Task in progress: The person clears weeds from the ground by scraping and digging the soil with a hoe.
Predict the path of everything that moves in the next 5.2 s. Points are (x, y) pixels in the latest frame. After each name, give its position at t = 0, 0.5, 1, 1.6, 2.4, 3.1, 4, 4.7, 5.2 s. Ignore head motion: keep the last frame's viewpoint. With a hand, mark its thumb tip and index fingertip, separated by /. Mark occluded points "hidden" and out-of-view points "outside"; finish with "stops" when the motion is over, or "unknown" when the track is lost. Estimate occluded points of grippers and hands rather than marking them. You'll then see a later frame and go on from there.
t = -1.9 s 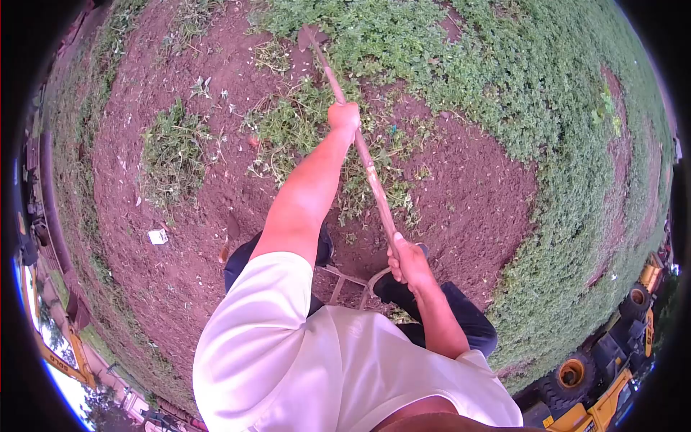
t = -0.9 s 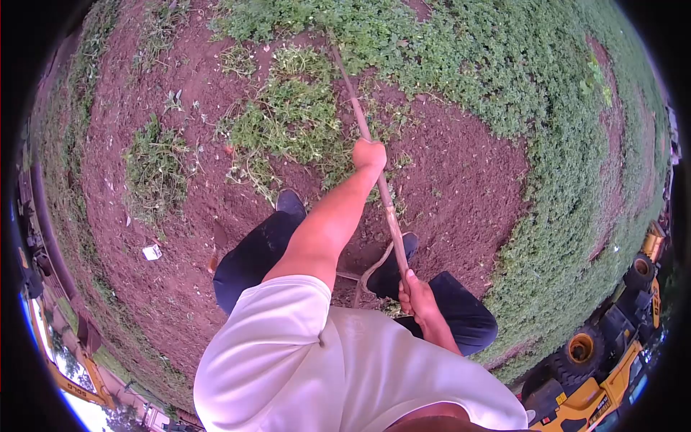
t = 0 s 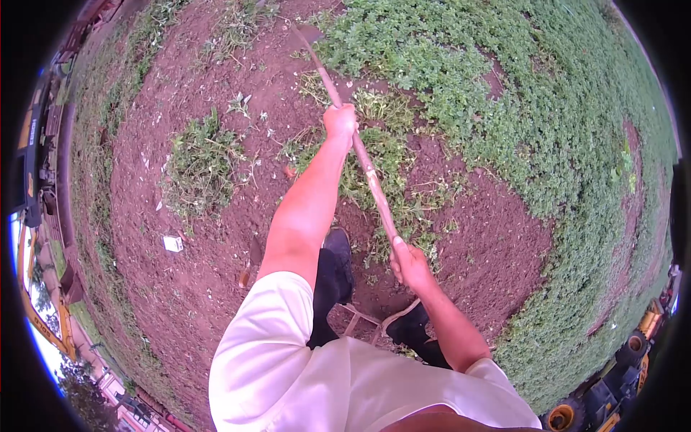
wooden-handled hoe: (355, 136) (351, 146) (363, 193) (340, 170) (349, 136) (353, 114) (378, 155) (415, 236) (397, 174)
left hand: (351, 105)/(350, 109) (351, 124)/(345, 127) (373, 194)/(367, 195) (345, 163)/(340, 166) (354, 123)/(354, 128) (357, 97)/(356, 100) (381, 133)/(379, 139) (418, 232)/(415, 234) (397, 152)/(393, 154)
right hand: (398, 240)/(394, 260) (379, 218)/(373, 238) (396, 296)/(393, 316) (375, 262)/(371, 282) (380, 226)/(378, 247) (377, 186)/(372, 208) (407, 243)/(400, 263) (431, 340)/(424, 357) (418, 264)/(409, 284)

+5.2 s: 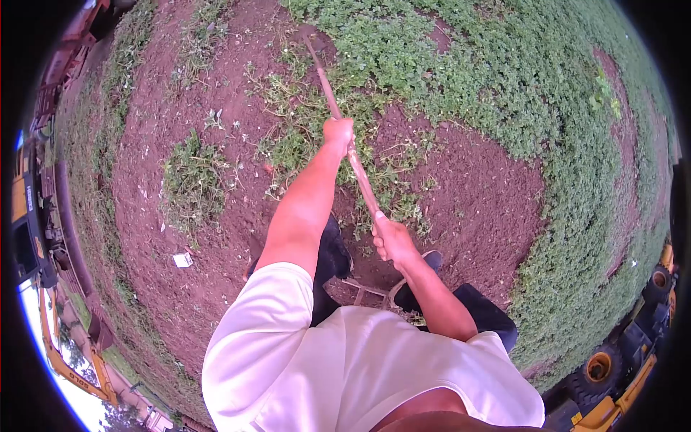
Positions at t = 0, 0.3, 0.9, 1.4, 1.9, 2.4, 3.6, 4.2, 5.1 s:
wooden-handled hoe: (348, 140) (370, 166) (413, 220) (424, 158) (426, 228) (438, 167) (439, 225) (452, 202) (415, 253)
left hand: (349, 123)/(346, 126) (377, 156)/(375, 160) (416, 213)/(414, 215) (421, 142)/(418, 144) (430, 226)/(427, 227) (433, 151)/(431, 153) (444, 220)/(438, 221) (453, 189)/(449, 191) (423, 260)/(415, 262)
right hand: (382, 216)/(379, 238) (406, 256)/(401, 275) (439, 307)/(432, 324) (447, 234)/(441, 253) (446, 325)/(438, 343) (464, 240)/(456, 257) (451, 317)/(442, 333) (455, 287)/(446, 302) (427, 350)/(415, 343)

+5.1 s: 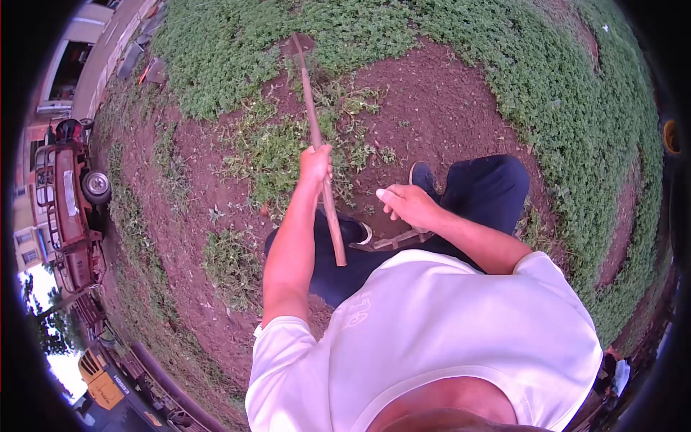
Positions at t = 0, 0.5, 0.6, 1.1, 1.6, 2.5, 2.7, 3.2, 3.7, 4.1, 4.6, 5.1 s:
wooden-handled hoe: (317, 147) (375, 211) (379, 203) (389, 104) (388, 80) (384, 61) (369, 73) (360, 117) (376, 92) (371, 117) (381, 104) (380, 77)
left hand: (329, 147)/(327, 153) (378, 247)/(372, 252) (383, 240)/(377, 246) (372, 151)/(374, 168) (379, 116)/(379, 127) (374, 85)/(373, 95) (361, 102)/(361, 113) (345, 180)/(344, 191) (368, 128)/(368, 139) (352, 189)/(347, 202) (365, 172)/(356, 183) (375, 99)/(378, 111)
right hand: (380, 192)/(385, 205) (393, 132)/(378, 146) (398, 130)/(385, 144) (402, 67)/(395, 76) (397, 53)/(394, 66) (393, 42)/(386, 51) (373, 57)/(371, 69) (361, 111)/(359, 125) (381, 73)/(380, 87) (376, 101)/(369, 115) (390, 84)/(379, 96) (384, 57)/(383, 71)

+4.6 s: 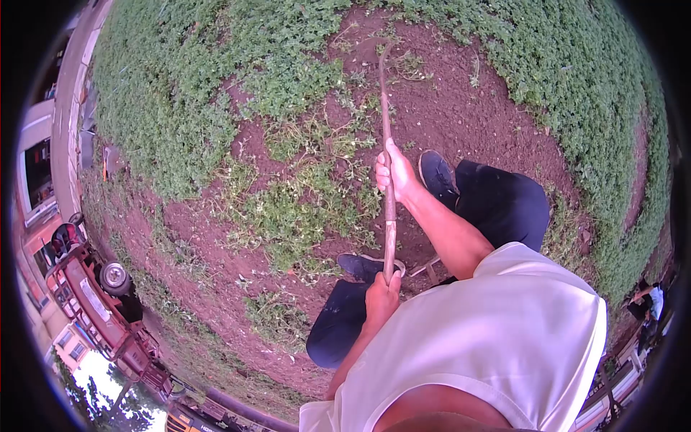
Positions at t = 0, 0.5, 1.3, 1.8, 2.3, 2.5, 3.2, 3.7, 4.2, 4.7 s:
wooden-handled hoe: (390, 178) (371, 117) (352, 93) (347, 192) (338, 150) (328, 108) (332, 212) (334, 204) (360, 228) (320, 107)
left hand: (397, 277)/(390, 286) (379, 170)/(388, 186) (361, 153)/(367, 169) (367, 273)/(370, 288) (355, 226)/(361, 241) (336, 156)/(342, 172) (354, 276)/(360, 290) (358, 276)/(363, 293) (379, 306)/(380, 321) (330, 156)/(337, 172)
right hand: (392, 142)/(384, 165) (363, 76)/(366, 92) (351, 56)/(349, 74) (341, 166)/(343, 186) (333, 111)/(331, 127) (326, 59)/(323, 75) (323, 175)/(331, 190) (322, 167)/(327, 183) (351, 203)/(356, 220) (312, 63)/(313, 78)

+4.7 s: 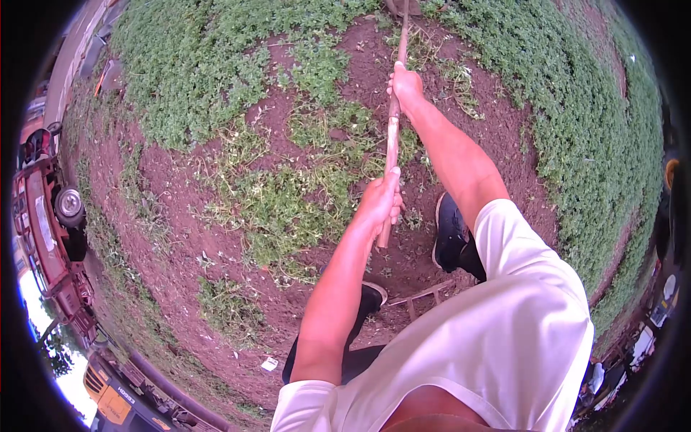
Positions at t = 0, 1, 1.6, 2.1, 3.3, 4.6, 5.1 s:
wooden-handled hoe: (395, 111) (343, 157) (370, 265) (329, 177) (341, 264) (522, 271) (491, 235)
left hand: (394, 169)/(394, 190) (356, 226)/(361, 242) (383, 337)/(384, 353) (344, 240)/(349, 255) (369, 325)/(373, 338) (297, 396)/(302, 389) (296, 394)/(298, 388)
right hand: (397, 62)/(390, 77) (336, 122)/(338, 140) (360, 226)/(362, 243) (323, 132)/(325, 152) (326, 224)/(333, 244) (526, 276)/(536, 284) (482, 231)/(487, 242)

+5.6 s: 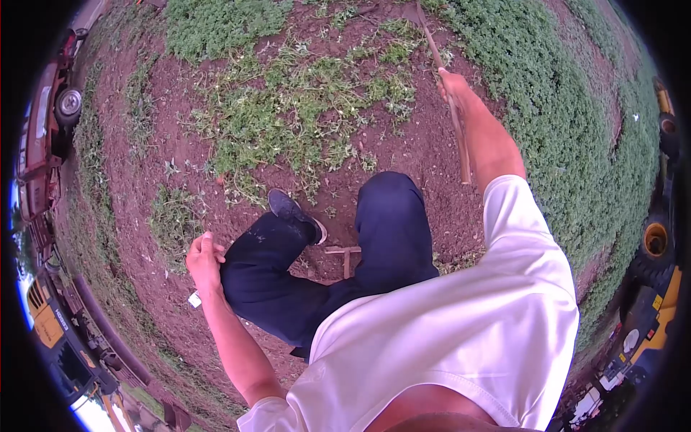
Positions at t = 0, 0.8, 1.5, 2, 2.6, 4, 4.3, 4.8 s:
wooden-handled hoe: (448, 89) (475, 171) (469, 155) (468, 212) (449, 181) (460, 252) (469, 200) (471, 197)
right hand: (438, 68)/(439, 84) (475, 173)/(471, 191) (470, 154)/(466, 170) (468, 217)/(464, 233) (449, 180)/(447, 198) (462, 259)/(456, 272) (468, 202)/(464, 218) (471, 196)/(466, 212)

